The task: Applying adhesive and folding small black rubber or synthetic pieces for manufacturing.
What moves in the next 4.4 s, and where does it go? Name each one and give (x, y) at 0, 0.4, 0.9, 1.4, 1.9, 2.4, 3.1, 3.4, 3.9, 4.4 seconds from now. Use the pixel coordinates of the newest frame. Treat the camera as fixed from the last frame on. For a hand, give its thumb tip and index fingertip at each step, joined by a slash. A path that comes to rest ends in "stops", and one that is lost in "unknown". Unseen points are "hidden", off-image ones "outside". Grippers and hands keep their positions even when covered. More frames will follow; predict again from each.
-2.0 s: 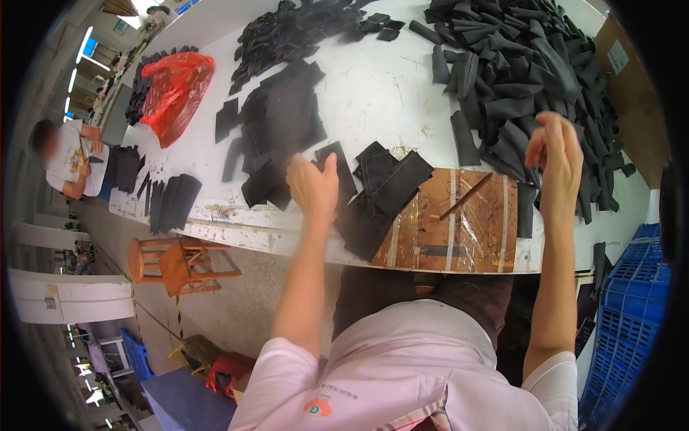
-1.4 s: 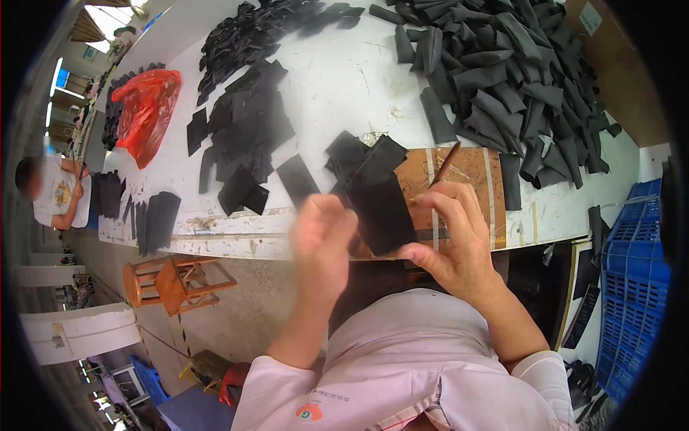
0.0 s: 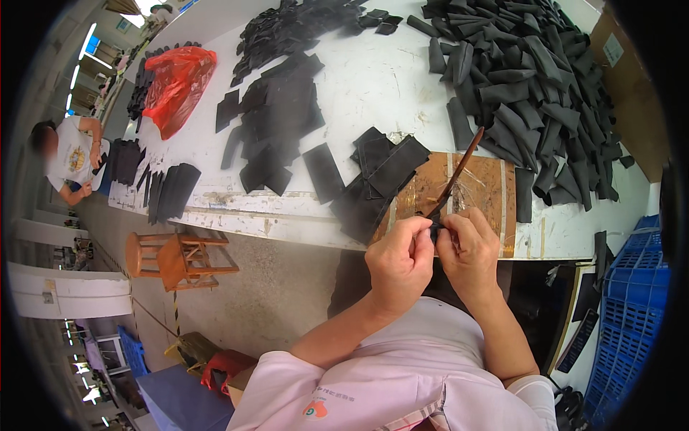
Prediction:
black fabric sleeve: (434, 224) (428, 220) (450, 273) (465, 199) (468, 145) (463, 165) (472, 150) (449, 156) (474, 153) (483, 160)
left hand: (423, 226)/(420, 223) (424, 243)/(426, 227) (425, 292)/(455, 254) (444, 200)/(438, 191) (435, 140)/(460, 124) (439, 163)/(437, 146) (452, 159)/(457, 149) (428, 166)/(430, 158) (482, 174)/(478, 166) (479, 155)/(479, 146)
right hand: (445, 231)/(447, 223) (439, 242)/(438, 241) (458, 244)/(453, 250) (468, 200)/(474, 208) (474, 135)/(472, 161) (463, 152)/(457, 177) (471, 147)/(470, 158) (441, 191)/(461, 181) (451, 193)/(455, 185) (450, 190)/(458, 176)

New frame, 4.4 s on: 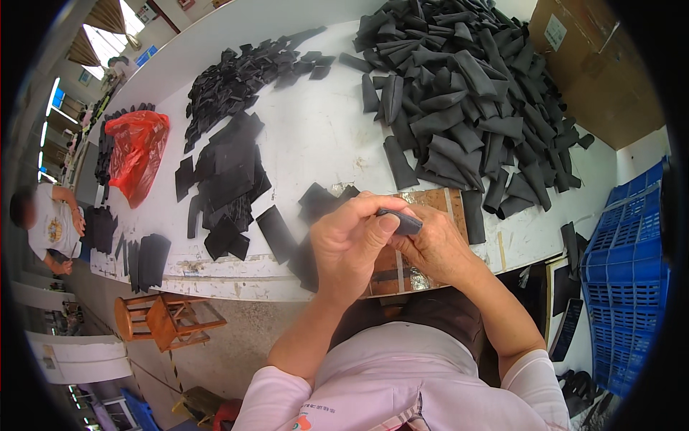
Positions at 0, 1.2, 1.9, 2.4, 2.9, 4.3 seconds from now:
black fabric sleeve: (401, 222) (475, 74) hidden hidden hidden hidden
black fabric sleeve: (277, 234) (277, 234) (372, 274) (404, 274) (379, 270) (389, 348)
left hand: (395, 218)/(398, 205) (308, 208)/(297, 200) (354, 269)/(350, 251) (367, 300)/(369, 282) (370, 286)/(367, 280) (372, 363)/(392, 323)
right hand: (387, 239)/(394, 224) (436, 125)/(422, 155) (372, 263)/(366, 251) (413, 258)/(407, 247) (406, 272)/(417, 262) (398, 317)/(395, 323)

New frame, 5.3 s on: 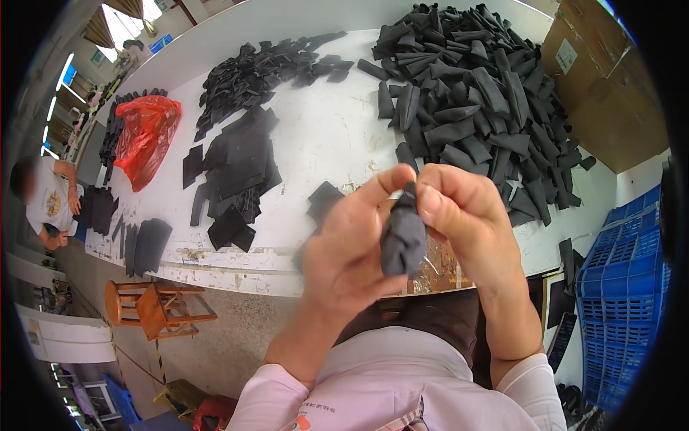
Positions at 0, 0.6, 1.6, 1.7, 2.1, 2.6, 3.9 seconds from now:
black fabric sleeve: (403, 237) (390, 230) (406, 220) (406, 218) (413, 217) (374, 215) hidden
left hand: (367, 211)/(407, 173) (385, 219)/(384, 188) (423, 229)/(419, 214) (421, 227)/(418, 218) (424, 223)/(419, 215) (321, 193)/(345, 189) (330, 222)/(332, 219)
right hand: (425, 189)/(429, 214) (391, 209)/(397, 229) (400, 239)/(411, 228) (395, 242)/(402, 228) (401, 237)/(406, 237) (397, 243)/(409, 232) (398, 289)/(397, 276)

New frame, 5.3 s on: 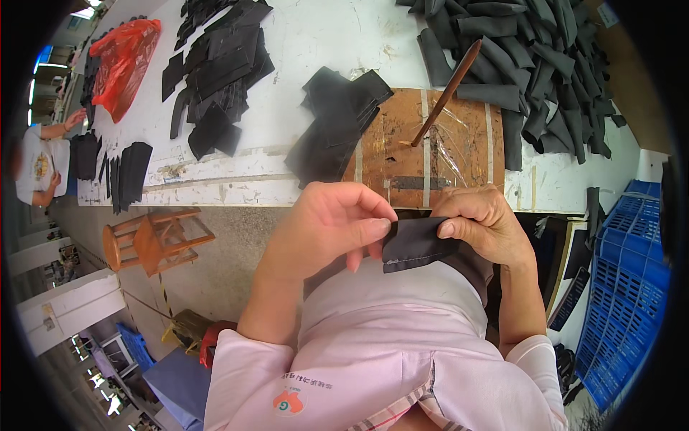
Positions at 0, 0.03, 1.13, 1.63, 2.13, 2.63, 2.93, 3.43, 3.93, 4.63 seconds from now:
black fabric sleeve: (418, 244) (418, 243) (369, 155) (402, 161) (432, 192) (429, 67) (432, 106) (453, 105) (431, 101) (452, 104)
left hand: (386, 229)/(390, 217) (387, 229)/(391, 218) (366, 182)/(357, 174) (366, 176)/(364, 157) (422, 193)/(419, 161) (390, 36)/outside (412, 97)/(418, 67) (436, 97)/(441, 73) (439, 95)/(440, 81) (469, 103)/(465, 86)
right hand: (435, 232)/(438, 228) (434, 232)/(438, 228) (408, 188)/(409, 176) (410, 180)/(410, 194) (450, 168)/(445, 178) (456, 29)/(456, 68) (440, 86)/(440, 112) (450, 83)/(450, 97) (422, 136)/(439, 128) (424, 139)/(432, 132)

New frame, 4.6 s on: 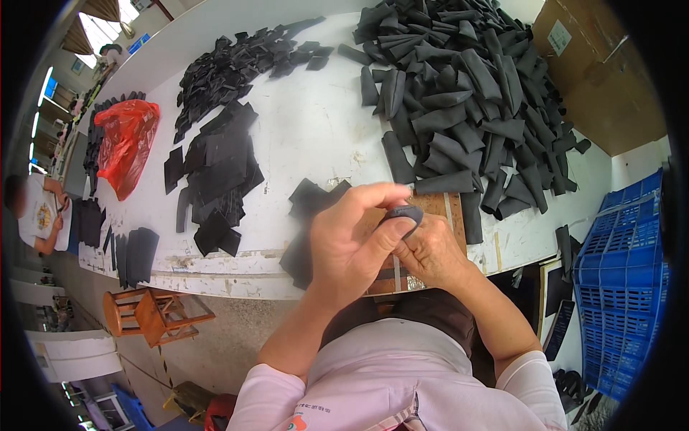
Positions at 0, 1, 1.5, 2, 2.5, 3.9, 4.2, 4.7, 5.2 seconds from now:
black fabric sleeve: (309, 196) (303, 193) (296, 223) (376, 275) (378, 280) (372, 289) (376, 275) (382, 288) (386, 352)
left hand: (409, 225)/(406, 210) (306, 189)/(289, 186) (276, 220)/(277, 214) (367, 300)/(371, 300) (367, 285)/(363, 284) (369, 300)/(368, 283) (361, 280)/(357, 266) (374, 287)/(374, 278) (348, 354)/(406, 314)
right hand: (386, 244)/(393, 237) (451, 97)/(436, 127) (355, 288)/(356, 269) (369, 274)/(376, 272) (389, 281)/(389, 275) (385, 286)/(386, 287) (386, 281)/(388, 290) (396, 283)/(398, 288) (415, 288)/(413, 297)

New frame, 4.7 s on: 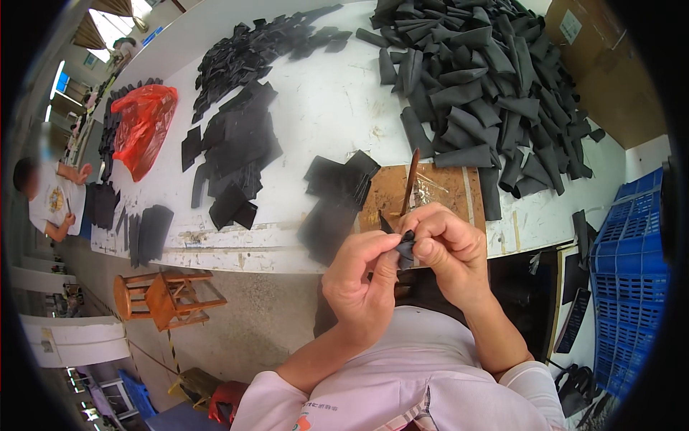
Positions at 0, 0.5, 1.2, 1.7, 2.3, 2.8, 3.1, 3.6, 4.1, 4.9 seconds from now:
black fabric sleeve: (404, 248) (413, 290) (392, 185) (404, 178) (417, 178) (429, 192) (419, 183) (391, 185) (473, 51) hidden
left hand: (395, 249)/(395, 239) (372, 292)/(436, 244) (368, 172)/(391, 154) (398, 180)/(394, 181) (430, 185)/(425, 180) (432, 174)/(422, 173) (432, 184)/(423, 177) (362, 169)/(375, 153) (331, 161)/(326, 156) (349, 242)/(342, 235)
right hand: (417, 244)/(419, 251) (442, 225)/(439, 243) (402, 168)/(403, 191) (410, 195)/(423, 179) (405, 209)/(411, 200) (406, 210)/(409, 202) (404, 210)/(409, 200) (402, 205)/(417, 207) (448, 79)/(442, 117) (373, 248)/(386, 228)

